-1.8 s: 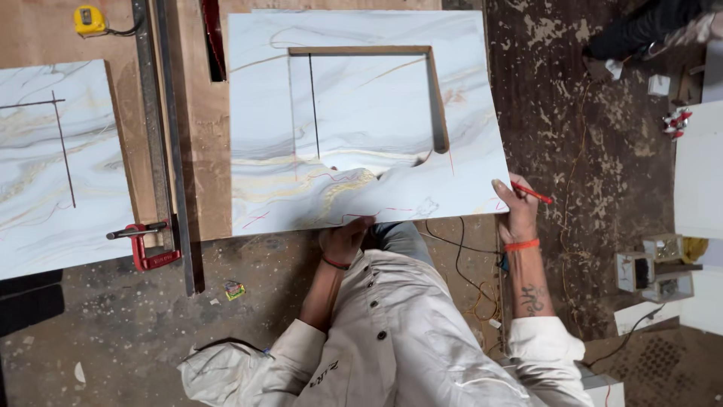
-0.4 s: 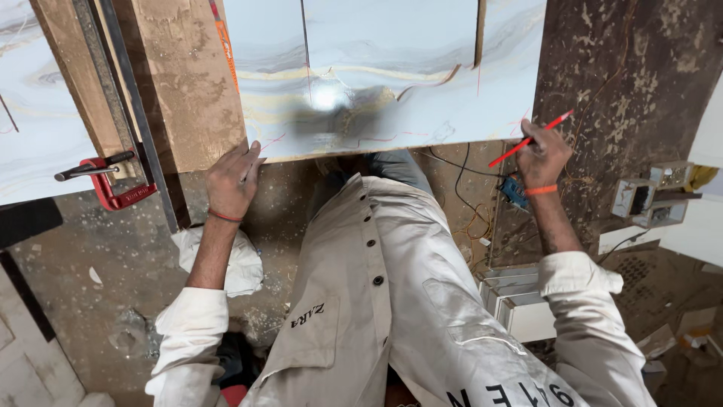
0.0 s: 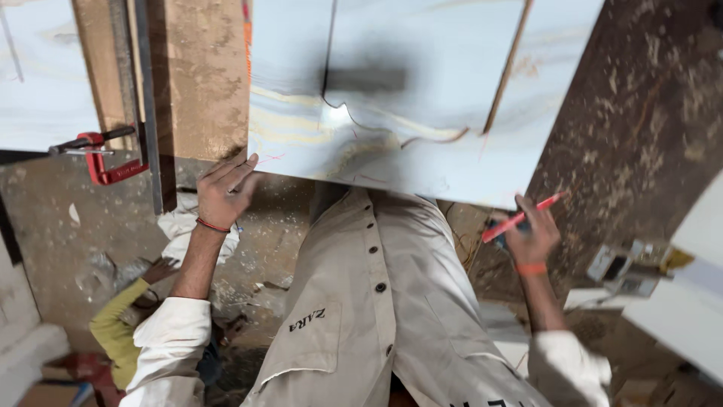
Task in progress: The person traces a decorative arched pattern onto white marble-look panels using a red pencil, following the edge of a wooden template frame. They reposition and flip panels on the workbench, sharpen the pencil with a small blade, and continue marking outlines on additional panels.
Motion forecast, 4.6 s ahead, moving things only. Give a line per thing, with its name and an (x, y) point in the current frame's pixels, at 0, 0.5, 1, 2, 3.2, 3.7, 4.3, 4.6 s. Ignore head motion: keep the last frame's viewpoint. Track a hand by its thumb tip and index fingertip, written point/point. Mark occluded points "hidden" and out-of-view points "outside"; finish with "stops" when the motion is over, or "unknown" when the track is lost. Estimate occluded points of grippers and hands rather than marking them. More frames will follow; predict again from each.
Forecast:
red pencil: (523, 217) (397, 62) (348, 89) (343, 90) (385, 82) (378, 108) (388, 110) (389, 129)
left hand: (258, 176)/(253, 157) (254, 173)/(238, 166) (256, 178)/(238, 173) (248, 181)/(235, 175) (259, 167)/(242, 174) (274, 157)/(240, 171) stops
right hand: (507, 211)/(521, 197) (371, 86)/(377, 100) (328, 109)/(330, 110) (327, 114)/(329, 117) (362, 113)/(364, 112) (358, 123)/(351, 122) (366, 120)/(356, 120) (367, 140)/(353, 135)

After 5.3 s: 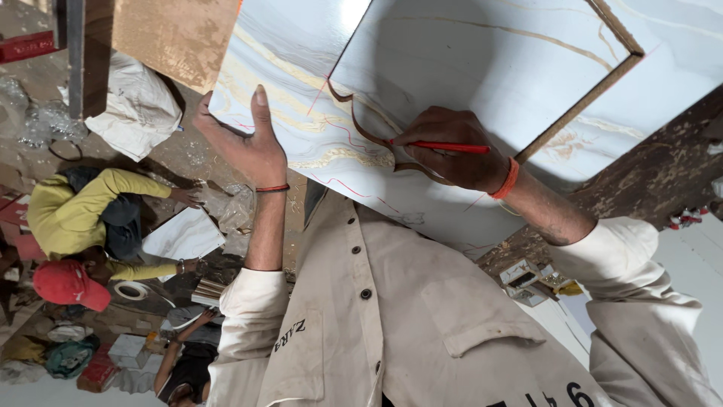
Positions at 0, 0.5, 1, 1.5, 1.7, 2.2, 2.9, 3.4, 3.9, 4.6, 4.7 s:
marble-look template frame with arched cutout: (394, 179) (394, 179) (394, 179) (394, 179) (394, 179) (394, 179) (394, 179) (394, 179) (394, 179) (392, 142) (423, 154)
red pencil: (441, 146) (446, 169) (435, 141) (434, 139) (431, 139) (453, 114) (410, 106) (419, 105) (217, 53) (155, 1) (155, 1)
left hand: (260, 93)/(219, 92) (250, 90)/(212, 88) (247, 87)/(212, 85) (247, 87)/(213, 83) (246, 87)/(211, 83) (247, 86)/(210, 83) (254, 89)/(216, 89) (256, 90)/(218, 88) (265, 91)/(223, 88) outside outside
right hand: (411, 151)/(400, 142) (414, 171)/(405, 163) (403, 156)/(399, 152) (402, 153)/(399, 153) (399, 153)/(397, 153) (410, 126)/(408, 128) (371, 99)/(366, 92) (385, 96)/(373, 82) (333, 80)/(324, 39) (387, 47)/(382, 25) (500, 112)/(526, 93)

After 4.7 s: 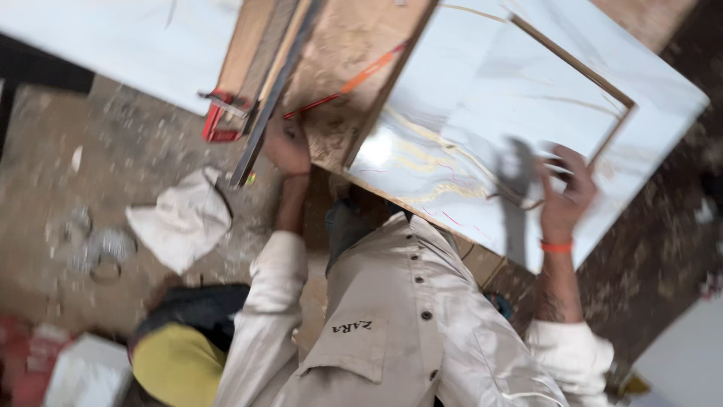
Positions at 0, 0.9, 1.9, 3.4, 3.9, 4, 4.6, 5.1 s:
marble-look template frame with arched cutout: (483, 206) (588, 72) outside outside outside outside outside outside
red pencil: (314, 105) (314, 105) (314, 105) hidden (297, 119) (343, 112) outside outside
marble-look panel with three straight cuts: (531, 113) (531, 113) (491, 130) outside outside stops
left hand: (288, 114)/(278, 92) outside (358, 125)/(349, 102) outside (50, 59)/(83, 81) (165, 87)/(177, 81) outside outside
right hand: (540, 164)/(555, 150) (706, 176)/(718, 145) (559, 228)/(578, 209) (218, 26)/(229, 24) (316, 117)/(320, 105) (286, 127)/(295, 120) outside/(721, 26) outside

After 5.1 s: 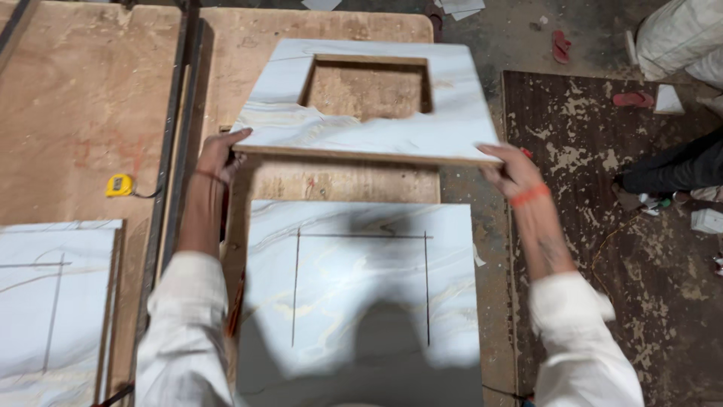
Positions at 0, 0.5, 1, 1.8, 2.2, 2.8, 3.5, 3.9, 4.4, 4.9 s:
marble-look template frame with arched cutout: (361, 128) (375, 344) (363, 346) (366, 362) (368, 365) (364, 385) stops
red pencil: (524, 153) (529, 388) (496, 395) (499, 399) (502, 392) (336, 320) (318, 329) (322, 335) (301, 325) (309, 317)
left hand: (255, 119)/(256, 123) (259, 375)/(248, 370) (259, 380)/(254, 361) (255, 380)/(251, 372) (253, 394)/(248, 385) (259, 350)/(243, 356) (262, 347)/(246, 359) (263, 346)/(246, 356) (282, 341)/(245, 350) (283, 341)/(247, 353)
right hand: (478, 142)/(472, 144) (502, 366)/(509, 354) (471, 383)/(486, 362) (463, 387)/(488, 366) (468, 391)/(496, 367) (334, 316)/(341, 328) (308, 342)/(312, 343) (317, 346)/(309, 346) (307, 345)/(315, 348) (319, 337)/(320, 337)

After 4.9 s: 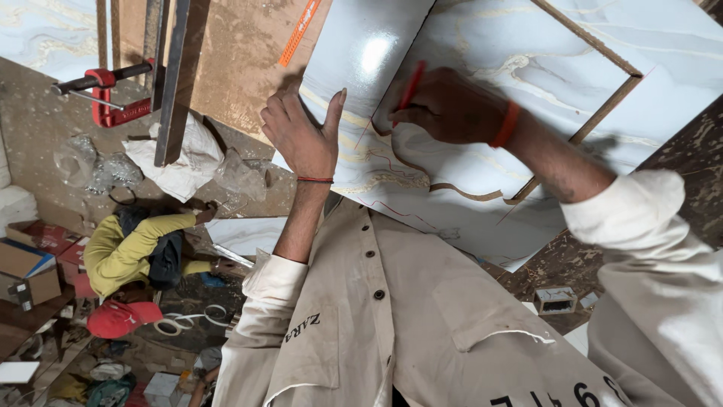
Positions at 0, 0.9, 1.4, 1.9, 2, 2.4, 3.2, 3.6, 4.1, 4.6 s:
marble-look template frame with arched cutout: (429, 198) (429, 198) (429, 198) (429, 198) (429, 198) (429, 198) (455, 190) (515, 338) (344, 146) (417, 175)
red pencil: (410, 90) (432, 141) (434, 145) (439, 148) (452, 155) (459, 180) (559, 262) (518, 237) (454, 200) (515, 246)
left hand: (344, 96)/(295, 86) (342, 92)/(292, 77) (342, 88)/(293, 74) (337, 87)/(290, 73) (336, 89)/(291, 75) (331, 88)/(289, 77) (371, 107)/(334, 75) (427, 210)/(433, 167) (187, 139)/(170, 89) (296, 142)/(301, 132)
right hand: (400, 119)/(399, 119) (407, 143)/(400, 139) (409, 142)/(404, 134) (422, 161)/(416, 156) (432, 166)/(426, 162) (439, 185)/(435, 182) (548, 232)/(546, 228) outside (440, 197)/(463, 179) (478, 235)/(532, 229)

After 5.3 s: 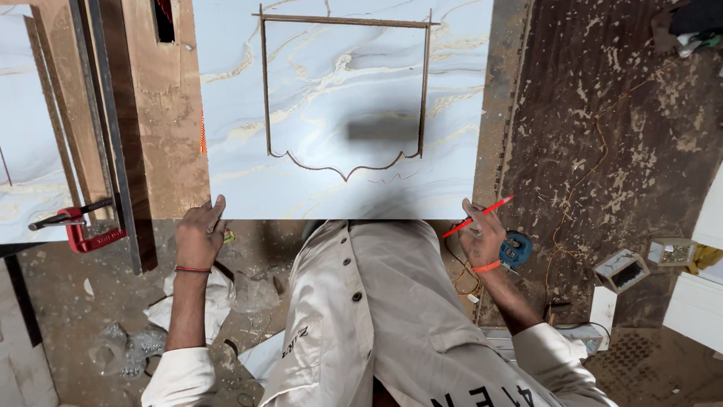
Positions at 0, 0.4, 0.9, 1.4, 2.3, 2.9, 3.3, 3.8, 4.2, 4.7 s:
red pencil: (478, 216) (478, 222) (484, 226) (500, 228) (359, 151) (365, 151) (409, 140) (389, 138) (413, 124) (435, 138)
left hand: (224, 224)/(223, 198) (225, 229)/(222, 207) (226, 229)/(223, 209) (233, 228)/(223, 206) (369, 228)/(375, 209) (365, 225)/(375, 207) (364, 221)/(375, 202) (362, 216)/(374, 199) stops
right hand: (469, 225)/(468, 199) (465, 228)/(468, 207) (468, 221)/(468, 213) (473, 230)/(488, 215) (347, 165)/(355, 167) (354, 167)/(357, 168) (392, 156)/(394, 159) (384, 154)/(392, 157) (403, 138)/(404, 138) (418, 144)/(418, 148)

